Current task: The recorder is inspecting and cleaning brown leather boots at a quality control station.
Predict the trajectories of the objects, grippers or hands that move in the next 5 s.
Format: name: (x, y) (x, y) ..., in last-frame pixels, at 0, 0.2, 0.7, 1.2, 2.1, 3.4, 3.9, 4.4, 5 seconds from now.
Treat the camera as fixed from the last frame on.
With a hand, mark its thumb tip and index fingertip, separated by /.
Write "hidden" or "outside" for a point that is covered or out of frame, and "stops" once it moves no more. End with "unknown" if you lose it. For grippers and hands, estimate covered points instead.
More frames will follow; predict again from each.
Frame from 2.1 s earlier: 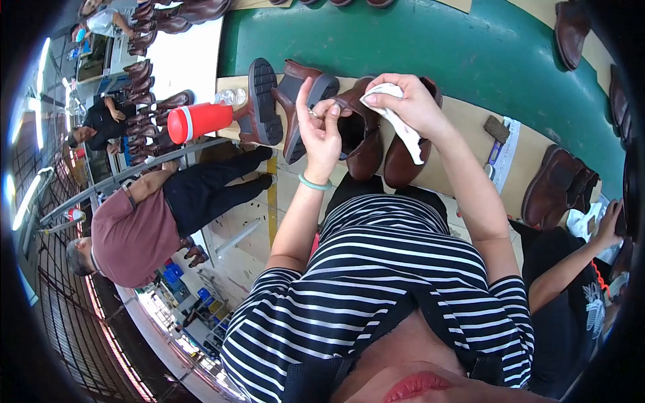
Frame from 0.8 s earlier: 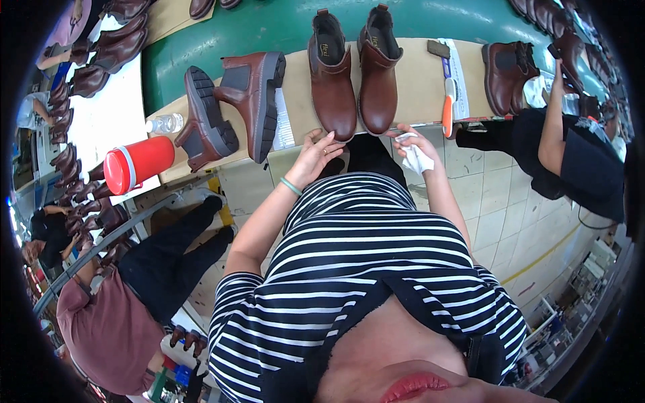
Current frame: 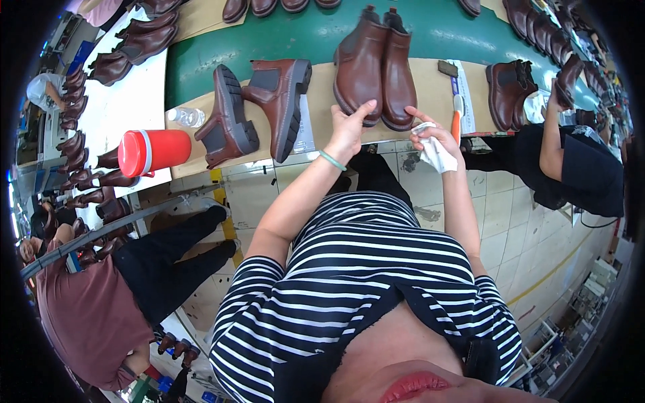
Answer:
white cloth: (434, 149) (436, 157) (438, 188) (442, 186) (483, 92) (452, 116) (453, 64) outside (427, 126)
brown leather boot: (359, 69) (353, 74) (331, 101) (329, 97) (332, 103) (392, 111) (397, 82) outside outside
brown leather boot: (397, 73) (401, 75) (405, 100) (407, 101) (438, 74) (426, 79) (427, 78) outside outside
brown leather boot: (294, 4) (294, 4) (294, 4) (294, 4) (294, 4) (294, 4) (294, 4) outside outside
brown leather boot: (328, 3) (328, 3) (328, 3) (328, 3) (328, 3) (328, 3) (328, 3) outside outside
left hand: (372, 102)/(357, 100) (369, 119)/(341, 113) (333, 151)/(310, 138) (332, 132)/(300, 111) (336, 97)/(325, 87) (389, 100)/(385, 109) outside outside outside
right hand: (424, 137)/(407, 110) (427, 143)/(416, 115) (441, 171)/(431, 150) (437, 169)/(427, 153) (467, 81)/(445, 65) (440, 89)/(417, 71) (438, 49)/(425, 51) outside (422, 109)/(418, 108)

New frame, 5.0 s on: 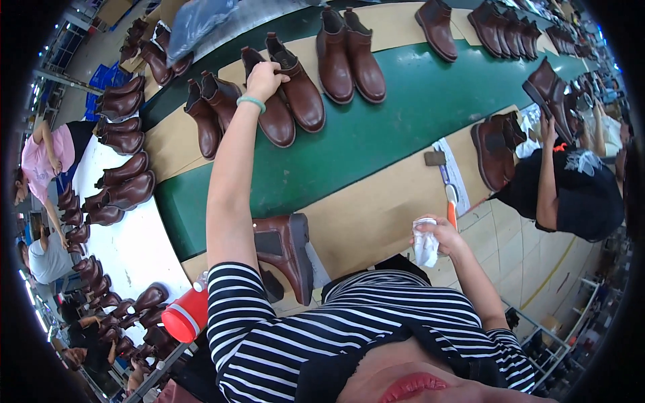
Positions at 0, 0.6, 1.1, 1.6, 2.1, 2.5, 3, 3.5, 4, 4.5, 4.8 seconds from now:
white cloth: (425, 242) (451, 210) (366, 199) (386, 188) (405, 202) (369, 215) (413, 187) (381, 196) (374, 206) (402, 184) (362, 208)
brown leather boot: (270, 106) (366, 249) (370, 247) (368, 247) (363, 251) (364, 246) (370, 244) (370, 244) (370, 244) (370, 244) (362, 238)
brown leather boot: (298, 89) (387, 220) (390, 224) (390, 224) (390, 224) (390, 224) (390, 224) (387, 221) (386, 223) (383, 227) (383, 227)
left hand: (287, 79)/(280, 74) (396, 233)/(383, 225) (354, 191)/(346, 186) (354, 192)/(352, 191) (342, 225)/(324, 211) (336, 219)/(336, 218) (361, 204)/(348, 192) (354, 216)/(330, 195) (356, 218)/(317, 202) (337, 224)/(326, 216) (340, 237)/(316, 224)
right hand: (419, 227)/(415, 223) (438, 197)/(436, 193) (347, 193)/(349, 185) (367, 181)/(366, 177) (380, 196)/(379, 188) (349, 202)/(350, 196) (389, 180)/(389, 174) (357, 202)/(354, 199) (349, 209)/(350, 207) (377, 182)/(375, 179) (336, 218)/(332, 209)

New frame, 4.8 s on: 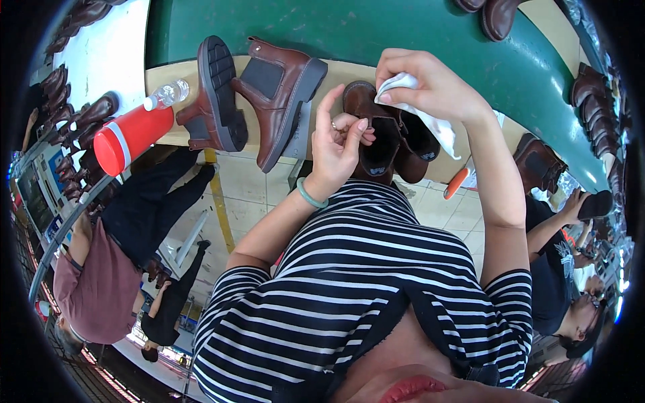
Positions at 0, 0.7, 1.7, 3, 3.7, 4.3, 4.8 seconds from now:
white cloth: (423, 113) (417, 130) (446, 177) (438, 183) (434, 205) (435, 207) (452, 216)
brown leather boot: (372, 136) (373, 139) (365, 123) (355, 116) (359, 120) (362, 123) (344, 127)
brown leather boot: (415, 149) (415, 149) (415, 149) (421, 133) (444, 141) (451, 145) (457, 149)
left hand: (363, 122)/(343, 88) (358, 121)/(333, 94) (338, 162)/(357, 163) (360, 171)/(364, 153) (370, 178)/(337, 156) (371, 177)/(335, 153) (345, 182)/(324, 143)
right hand: (385, 99)/(383, 85) (380, 110)/(376, 100) (448, 153)/(430, 149) (440, 150)/(426, 161) (432, 182)/(447, 159) (430, 186)/(446, 160) (449, 194)/(451, 171)

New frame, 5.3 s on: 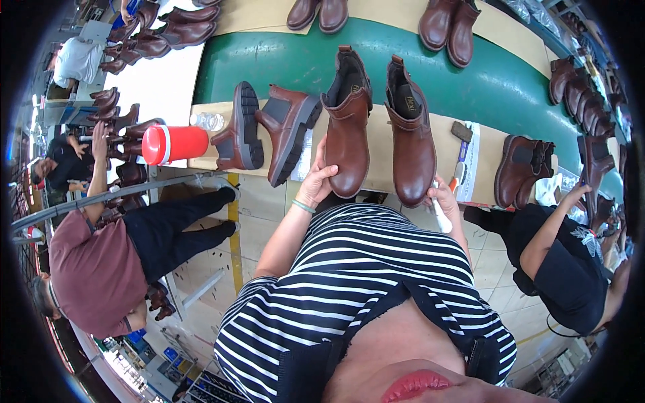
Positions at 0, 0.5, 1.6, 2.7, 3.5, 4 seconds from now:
white cloth: (441, 214) (432, 180) (441, 175) (420, 47) (392, 83) (392, 106)
brown leather boot: (347, 126) (339, 84) (346, 78) (372, 0) (367, 7) (360, 7)
brown leather boot: (410, 133) (412, 88) (442, 89) outside (419, 12) (419, 12)
left hand: (339, 169)/(331, 135) (319, 119)/(335, 115) (327, 105)/(354, 104) (367, 11)/(368, 8) (367, 37)/(382, 33) (372, 44)/(386, 39)
right hand: (428, 192)/(422, 172) (426, 151)/(414, 139) (441, 151)/(433, 145) (416, 27)/(411, 28) (390, 64)/(397, 39) (388, 78)/(393, 37)

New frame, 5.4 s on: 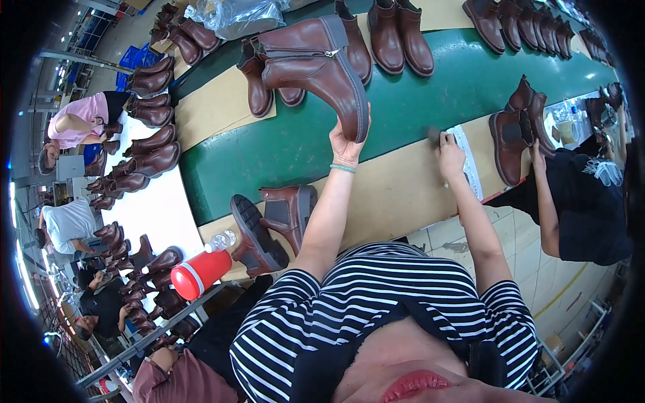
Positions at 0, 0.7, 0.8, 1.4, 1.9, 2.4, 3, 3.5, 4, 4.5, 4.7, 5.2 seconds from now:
white cloth: (443, 166) (373, 156) (382, 172) (393, 165) (392, 192) (400, 198) (440, 230) (438, 215) (423, 218) (462, 207) (459, 200) (391, 177)
brown leather boot: (314, 73) (300, 72) (302, 71) (309, 72) (303, 74) (297, 82) (341, 63) (339, 40) (333, 54) stops
brown leather boot: (257, 86) (257, 86) (257, 86) (257, 86) (257, 86) (257, 86) (257, 86) (257, 86) (264, 58) (348, 193) (368, 217) (374, 226)
brown leather boot: (291, 96) (291, 96) (291, 96) (291, 96) (291, 96) (291, 96) (291, 96) (291, 96) (291, 64) (376, 167) (396, 201) (392, 219)
small brown rubber block: (435, 137) (358, 103) (368, 115) (382, 101) (375, 136) (379, 146) (431, 179) stops
left hand: (337, 115)/(349, 101) (336, 115)/(344, 100) (338, 119)/(346, 102) (348, 124)/(358, 106) (346, 126)/(356, 105) (337, 125)/(353, 108) (342, 90)/(336, 84) (337, 65)/(318, 61) (292, 62)/(281, 55) (370, 163)/(352, 161) (403, 206)/(390, 198) (374, 169)/(369, 162)
right hand: (440, 149)/(445, 136) (366, 114)/(370, 106) (370, 126)/(374, 126) (383, 127)/(390, 129) (381, 147)/(388, 148) (384, 154)/(387, 148) (436, 202)/(438, 181) (433, 195)/(424, 185) (421, 200)/(420, 195) (449, 193)/(448, 186) (447, 184)/(446, 181) (375, 164)/(378, 158)

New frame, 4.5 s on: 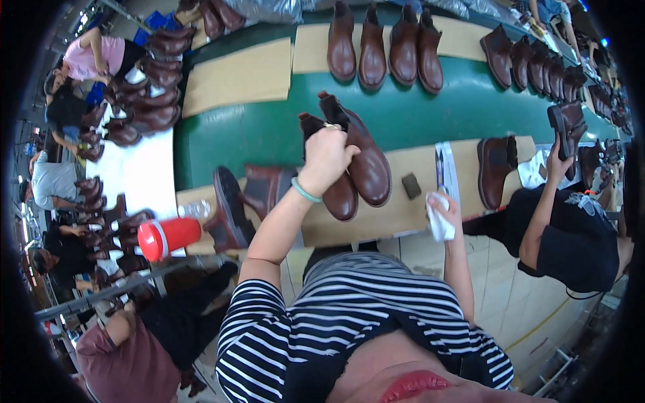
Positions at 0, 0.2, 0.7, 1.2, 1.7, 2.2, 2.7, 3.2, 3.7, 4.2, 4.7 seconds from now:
white cloth: (439, 217) (438, 209) (375, 171) (380, 168) (414, 182) (372, 187) (366, 192) (436, 224) (411, 240) (411, 222) (418, 229)
brown leather boot: (331, 176) (345, 208) (349, 218) (347, 218) (342, 215) (344, 216) (346, 215) (346, 212) (343, 200) (322, 196) (308, 201)
brown leather boot: (363, 153) (375, 194) (369, 206) (369, 206) (369, 206) (369, 206) (369, 206) (369, 206) (377, 197) (379, 196) (390, 192)
left hand: (358, 151)/(341, 146) (382, 202)/(370, 192) (360, 161)/(357, 154) (361, 159)/(360, 155) (346, 187)/(336, 163) (339, 180)/(339, 176) (341, 177)/(339, 174) (314, 216)/(317, 213) (349, 233)/(354, 233) (324, 224)/(340, 216) (309, 233)/(332, 227)
right hand: (429, 200)/(428, 195) (428, 191)/(428, 189) (361, 155)/(366, 150) (368, 151)/(372, 147) (394, 167)/(396, 163) (354, 171)/(357, 168) (353, 171)/(357, 166) (428, 216)/(424, 207) (400, 213)/(393, 218) (397, 193)/(397, 208) (413, 199)/(404, 207)

